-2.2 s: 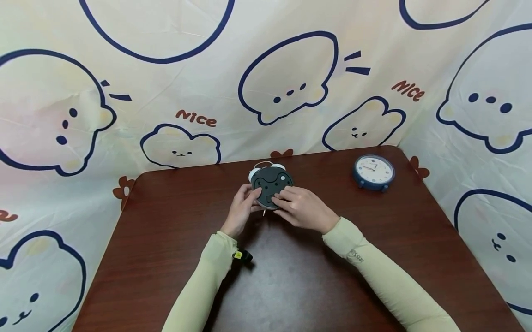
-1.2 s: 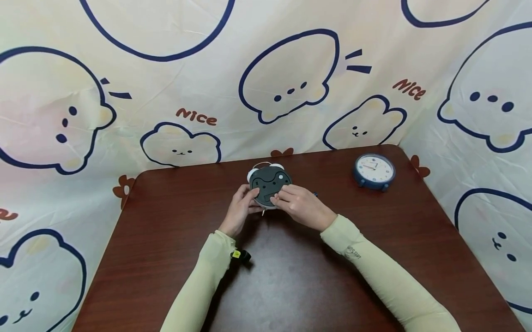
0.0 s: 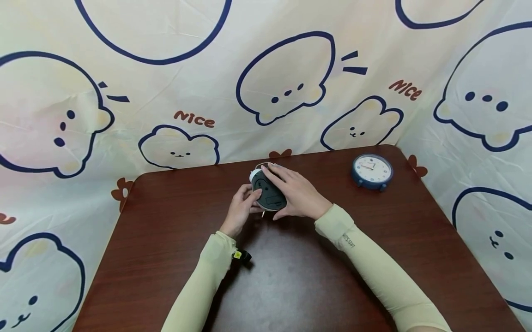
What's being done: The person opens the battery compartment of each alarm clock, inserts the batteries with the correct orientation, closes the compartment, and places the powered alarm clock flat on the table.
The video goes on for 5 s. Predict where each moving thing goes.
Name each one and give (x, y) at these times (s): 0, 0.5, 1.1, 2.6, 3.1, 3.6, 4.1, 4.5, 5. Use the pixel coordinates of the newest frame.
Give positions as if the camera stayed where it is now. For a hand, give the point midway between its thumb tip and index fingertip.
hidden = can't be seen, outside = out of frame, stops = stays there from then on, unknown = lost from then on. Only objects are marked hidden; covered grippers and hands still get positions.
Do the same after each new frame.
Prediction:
right hand: (263, 194) (263, 190) (260, 184) (262, 185) (269, 181) (273, 177) stops

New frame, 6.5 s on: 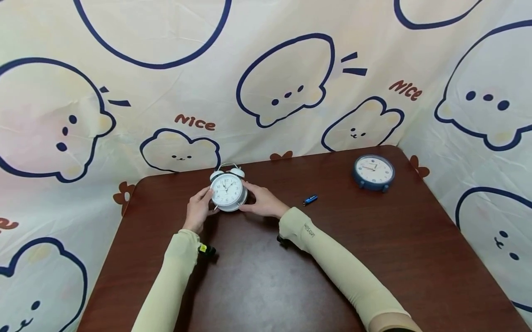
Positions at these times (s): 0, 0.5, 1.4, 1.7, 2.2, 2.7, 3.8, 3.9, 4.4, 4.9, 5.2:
white twin-bell alarm clock: (228, 191) (227, 192) (217, 194) (207, 195) (202, 196) stops
round blue alarm clock: (374, 172) (374, 172) (374, 172) (374, 172) (374, 172) (374, 172) (372, 170) (372, 170) (370, 171) (336, 166) (304, 178)
left hand: (207, 186) (206, 188) (194, 191) (184, 193) (178, 193) (182, 188) (295, 193) (299, 195) (294, 192) (282, 182) (281, 183)
right hand: (234, 193) (233, 195) (221, 196) (215, 201) (214, 205) (234, 190) (361, 159) (362, 162) (364, 161) (329, 159) (298, 173)

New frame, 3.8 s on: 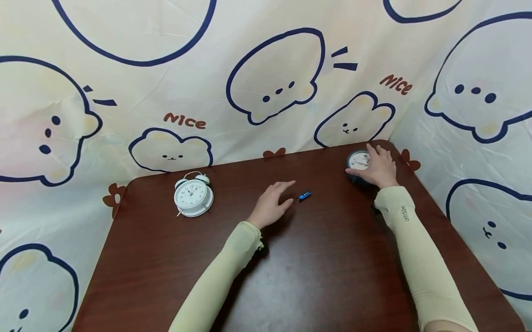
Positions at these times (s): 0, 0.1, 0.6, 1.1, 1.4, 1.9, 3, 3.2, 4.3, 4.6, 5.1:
round blue alarm clock: (364, 166) (364, 166) (362, 166) (328, 163) (297, 175) (280, 179) (276, 187) (276, 187) stops
left hand: (289, 191) (292, 192) (287, 189) (275, 179) (273, 180) (265, 182) (256, 185) (256, 186) (269, 192) stops
right hand: (353, 155) (355, 157) (357, 157) (321, 155) (290, 170) (276, 175) (282, 175) (282, 175) (277, 180) (284, 181) (278, 190)

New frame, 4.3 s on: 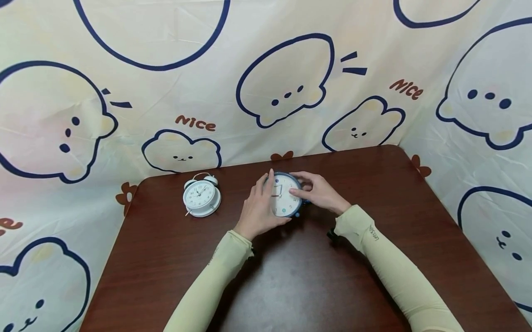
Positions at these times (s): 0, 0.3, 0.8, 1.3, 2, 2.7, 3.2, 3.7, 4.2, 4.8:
round blue alarm clock: (283, 195) (284, 194) (286, 192) (289, 193) (283, 193) (278, 189) (279, 190) (276, 188) stops
blue battery compartment cover: hidden hidden hidden hidden (292, 202) (281, 201) (280, 199) (276, 200) stops
left hand: (276, 194) (275, 193) (277, 192) (278, 190) (273, 190) (261, 187) (258, 183) stops
right hand: (285, 182) (291, 184) (285, 193) (285, 190) (279, 193) (282, 189) (280, 188) (272, 194) (270, 199) (275, 197)

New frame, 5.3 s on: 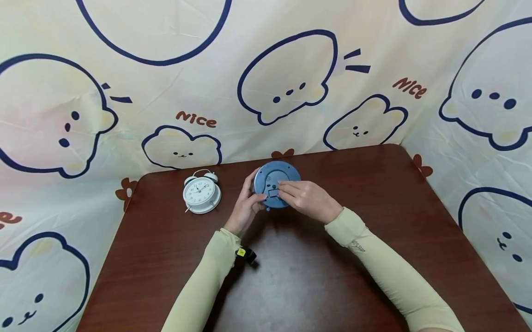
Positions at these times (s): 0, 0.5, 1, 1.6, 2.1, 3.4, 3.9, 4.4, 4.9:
blue battery compartment cover: (277, 192) (279, 189) (287, 184) (290, 184) (302, 169) (323, 185) (323, 186) (323, 186) hidden
right hand: (276, 195) (281, 189) (287, 187) (289, 186) (299, 172) (319, 182) (320, 183) (317, 183) (304, 199)

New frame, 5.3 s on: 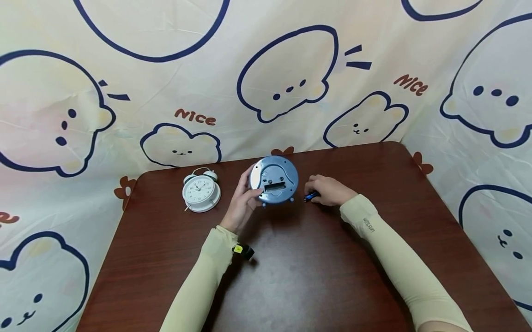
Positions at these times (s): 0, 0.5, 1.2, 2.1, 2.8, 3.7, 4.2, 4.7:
blue AA battery: (311, 196) (310, 197) (310, 180) (306, 181) (309, 174) (305, 176) (292, 183) (284, 187)
right hand: (303, 200) (306, 199) (305, 183) (299, 185) (300, 168) (296, 173) (284, 183) (281, 188)

